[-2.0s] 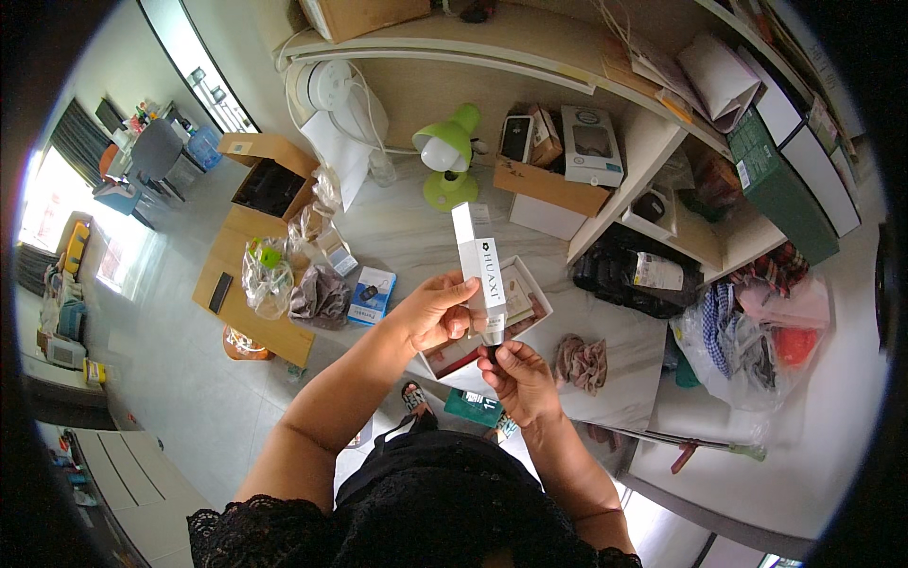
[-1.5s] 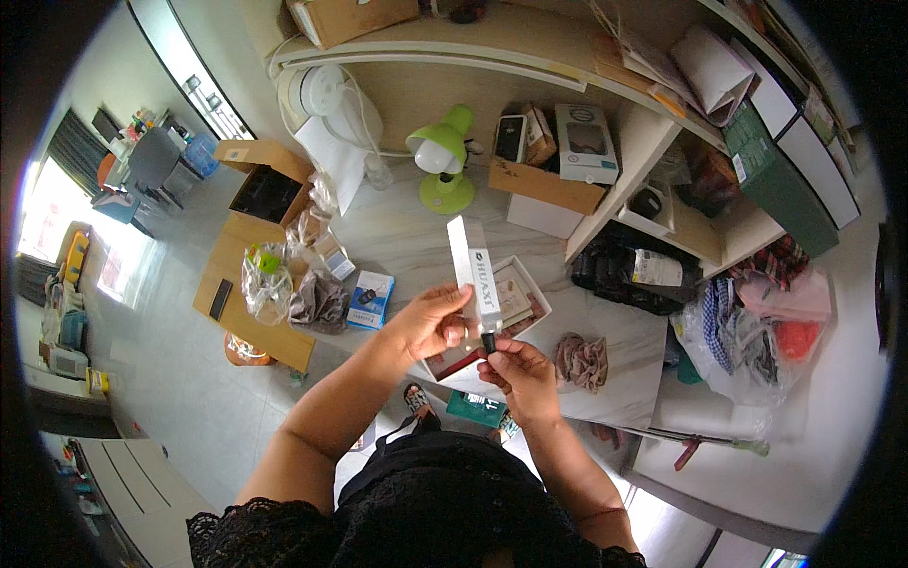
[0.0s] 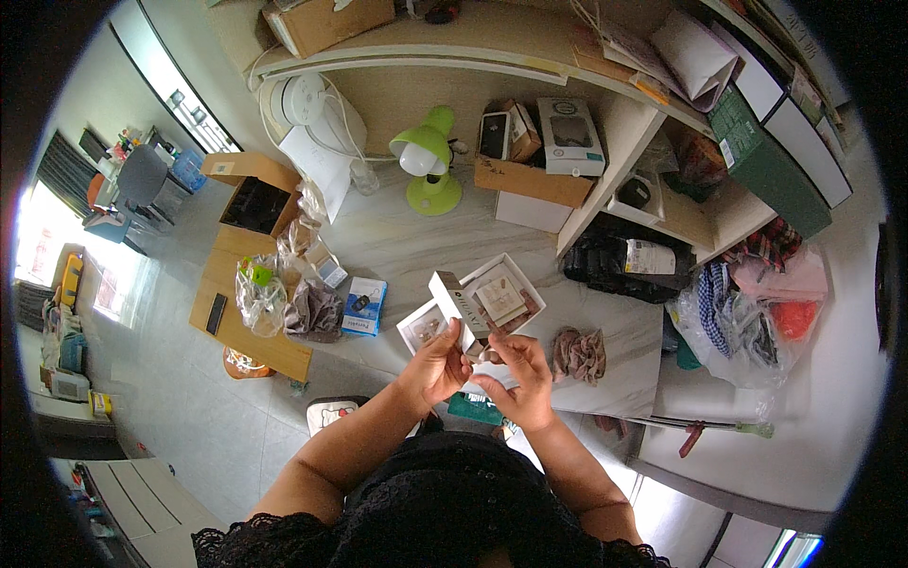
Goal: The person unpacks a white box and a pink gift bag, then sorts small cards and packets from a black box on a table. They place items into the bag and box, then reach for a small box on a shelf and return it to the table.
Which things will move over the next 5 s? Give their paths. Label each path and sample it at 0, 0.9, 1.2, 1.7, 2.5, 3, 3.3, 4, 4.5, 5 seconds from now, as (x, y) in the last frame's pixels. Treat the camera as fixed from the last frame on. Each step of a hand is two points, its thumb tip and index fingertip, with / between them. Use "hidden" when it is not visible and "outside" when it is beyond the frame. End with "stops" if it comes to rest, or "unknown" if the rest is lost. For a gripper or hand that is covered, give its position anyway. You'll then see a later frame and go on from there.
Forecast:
slim white HUAXI carton: (460, 308) (456, 320) (456, 322) (443, 355) (446, 371) (472, 346) (466, 356) (456, 379) (455, 372) (393, 349)
open white rectangular box: (480, 305) (480, 305) (480, 305) (480, 305) (480, 305) (480, 305) (480, 305) (453, 314) (458, 309) (470, 374)
left hand: (450, 320)/(478, 320) (444, 329)/(470, 332) (445, 332)/(469, 336) (436, 362)/(455, 368) (436, 374)/(443, 388) (458, 372)/(448, 356) (448, 359)/(434, 343) (413, 385)/(413, 374) (402, 381)/(415, 355) (297, 326)/(323, 300)
right hand: (475, 374)/(488, 345) (484, 366)/(491, 356) (483, 367)/(490, 359) (468, 390)/(469, 380) (448, 395)/(453, 386) (492, 376)/(494, 377) (523, 344)/(528, 344) (569, 363)/(586, 340) (583, 367)/(585, 342) (593, 305)/(587, 247)

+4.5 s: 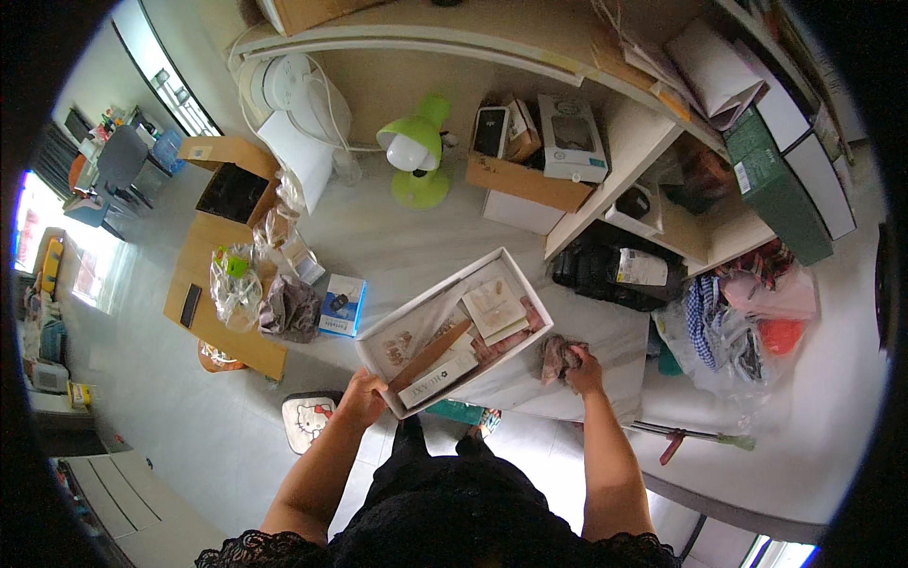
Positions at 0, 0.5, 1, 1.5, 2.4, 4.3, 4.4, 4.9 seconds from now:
slim white HUAXI carton: (437, 378) (378, 365) (329, 283) (365, 302) (441, 325) hidden hidden hidden
open white rectangular box: (454, 332) (434, 305) (397, 218) (399, 248) (468, 269) (475, 338) stops
pink and white gift bag: (701, 77) (701, 77) (701, 77) (674, 65) (667, 29) (493, 360) (492, 357) (437, 347)
left hand: (382, 387)/(396, 358) (273, 340)/(301, 306) (182, 316)/(241, 258) (256, 295)/(302, 266) (336, 323)/(369, 286) (457, 347)/(459, 325) (456, 346)/(457, 325) (395, 374)/(400, 350)
right hand: (566, 372)/(569, 347) (600, 332)/(593, 265) (662, 93)/(677, 71) (698, 61)/(724, 54) (675, 55)/(677, 42) (557, 368)/(552, 364) (550, 371)/(549, 363) (482, 366)/(498, 335)

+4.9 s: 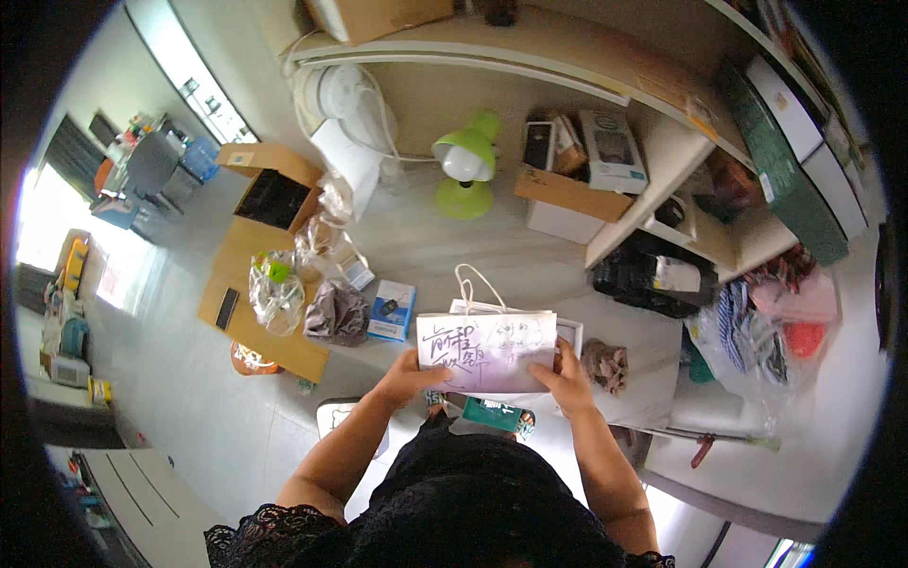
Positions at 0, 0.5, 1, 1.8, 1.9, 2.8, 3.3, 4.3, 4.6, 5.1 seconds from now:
pink and white gift bag: (487, 351) (458, 336) (472, 326) (463, 392) (441, 398) (348, 429) (348, 435) (326, 399) (335, 399) (335, 385)
small blue and white box: (392, 310) (392, 310) (392, 310) (392, 310) (392, 310) (392, 310) (392, 310) (386, 303) (329, 395) (332, 400)
left hand: (448, 376)/(452, 353) (427, 378)/(419, 360) (384, 338)/(417, 327) (388, 399)/(398, 406) (364, 401)/(380, 408) (312, 447)/(308, 436) (286, 436)/(288, 415) (298, 419)/(293, 399) (303, 412)/(299, 391) (302, 412)/(301, 391)
right hand: (530, 369)/(544, 339) (491, 301)/(469, 309) (525, 317)/(513, 304) (516, 368)/(509, 362) (505, 379)/(497, 375) (394, 417)/(384, 395) (408, 397)/(398, 386) (370, 331)/(421, 276) (331, 408)/(328, 334) (371, 284)/(375, 268)

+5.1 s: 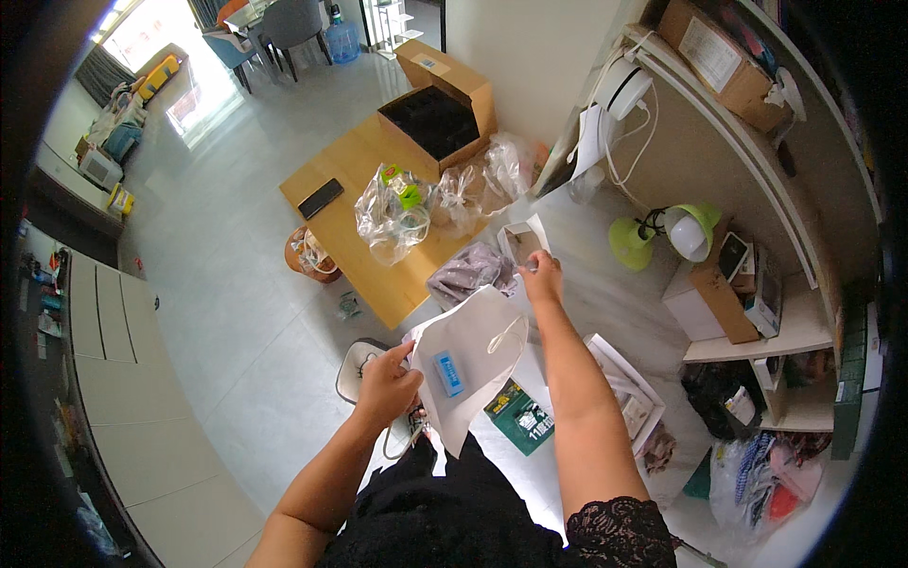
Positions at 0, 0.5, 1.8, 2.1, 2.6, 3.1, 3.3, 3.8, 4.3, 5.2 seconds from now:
pink and white gift bag: (465, 362) (459, 372) (601, 319) (620, 308) stops
small blue and white box: (448, 373) (451, 379) (596, 324) (600, 310) stops
small open white carton: (525, 243) (504, 357) (589, 313) (580, 304) stops
small photo cards: hidden hidden hidden (841, 321) (841, 321) (841, 321) (841, 321) (841, 321) (841, 319) (735, 398)
small yellow card: hidden hidden hidden (837, 331) (837, 331) (837, 331) (837, 331) (837, 331) (831, 325) (741, 421)
left hand: (416, 375)/(418, 348) (431, 369)/(429, 341) (567, 287)/(558, 250) (580, 288)/(564, 260) (580, 241)/(564, 231) (627, 238)/(615, 218) (728, 310)/(724, 276) (757, 410)/(760, 381) (830, 314)/(822, 307) (722, 376)/(724, 385)
right hand: (519, 270)/(530, 258) (501, 405)/(521, 393) (582, 370)/(593, 355) (589, 374)/(604, 341) (654, 349)/(662, 324) (695, 355)/(701, 334) (715, 356)/(719, 336) (766, 303)/(766, 296) (825, 332)/(834, 323) (727, 428)/(729, 417)

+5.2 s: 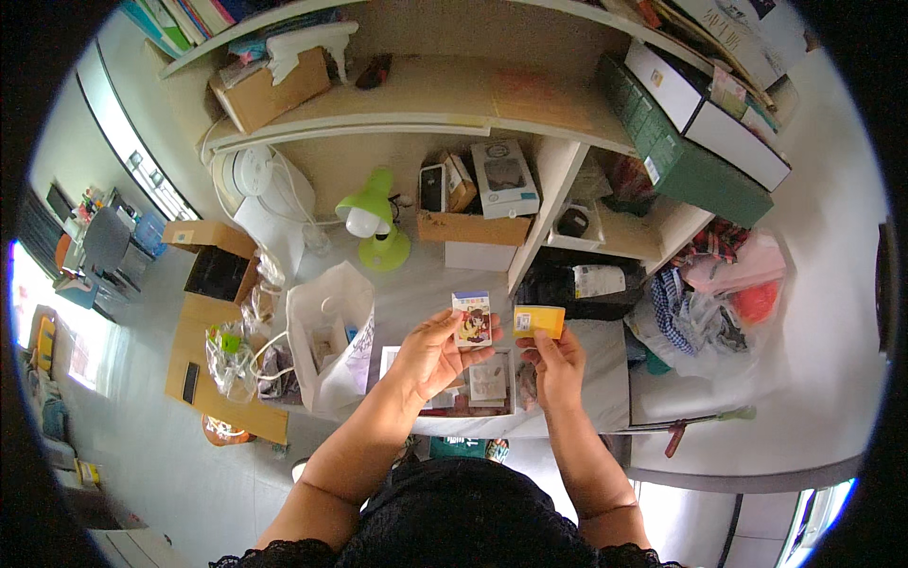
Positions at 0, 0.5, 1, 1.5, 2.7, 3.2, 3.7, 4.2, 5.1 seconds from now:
small photo cards: (472, 319) (462, 340) (472, 349) (471, 350) (442, 377) (468, 378) stops
small yellow card: (539, 321) (519, 367) (516, 369) (513, 372) (444, 368) (478, 371) stops
brown envelopes with red print: (539, 95) (539, 95) (539, 95) (539, 95) (539, 95) (539, 95) (539, 95) (524, 92) (502, 91)
left hand: (455, 308)/(479, 308) (443, 331)/(465, 312) (451, 336)/(476, 320) (446, 337)/(476, 330) (442, 367)/(446, 365) (464, 378)/(461, 379) (480, 118)/(474, 109) (462, 184)/(459, 178) (448, 227)/(446, 219)
right hand: (540, 335)/(537, 323) (491, 360)/(506, 362) (502, 346)/(498, 347) (490, 369)/(487, 360) (530, 350)/(534, 345) (536, 374)/(538, 369) (538, 152)/(554, 98) (536, 137)/(538, 99) (506, 129)/(519, 97)

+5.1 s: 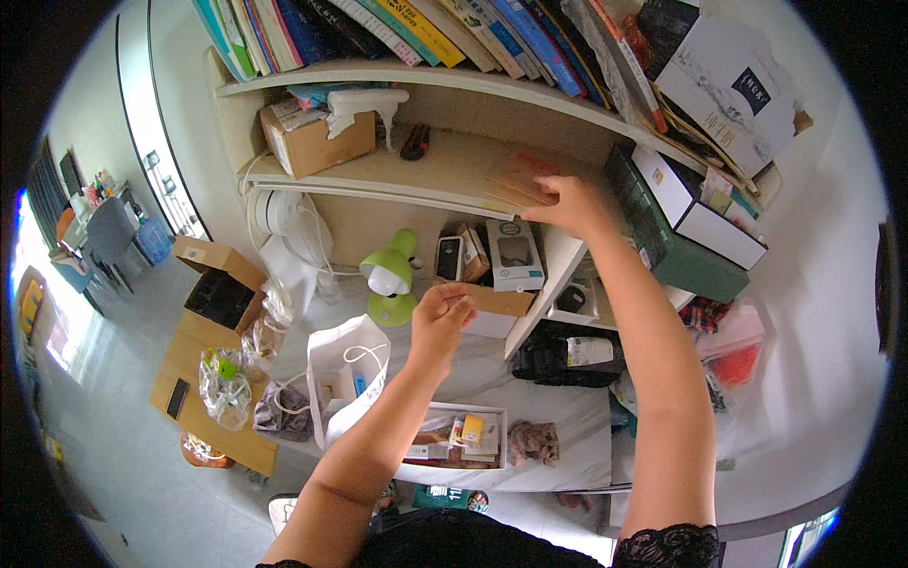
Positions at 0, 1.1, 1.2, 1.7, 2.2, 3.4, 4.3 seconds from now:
brown envelopes with red print: (525, 180) (467, 433) (464, 428) (452, 430) (451, 433) (456, 434) (495, 450)
left hand: (468, 297)/(465, 289) (429, 409)/(444, 406) (430, 417)/(435, 408) (427, 435)/(424, 422) (434, 438)/(430, 432) (413, 440)/(412, 429) (657, 234)/(628, 218)
right hand: (526, 215)/(539, 186) (508, 422)/(509, 397) (505, 425)/(503, 398) (480, 438)/(482, 428) (477, 438)/(482, 431) (482, 449)/(489, 427) (712, 245)/(725, 215)

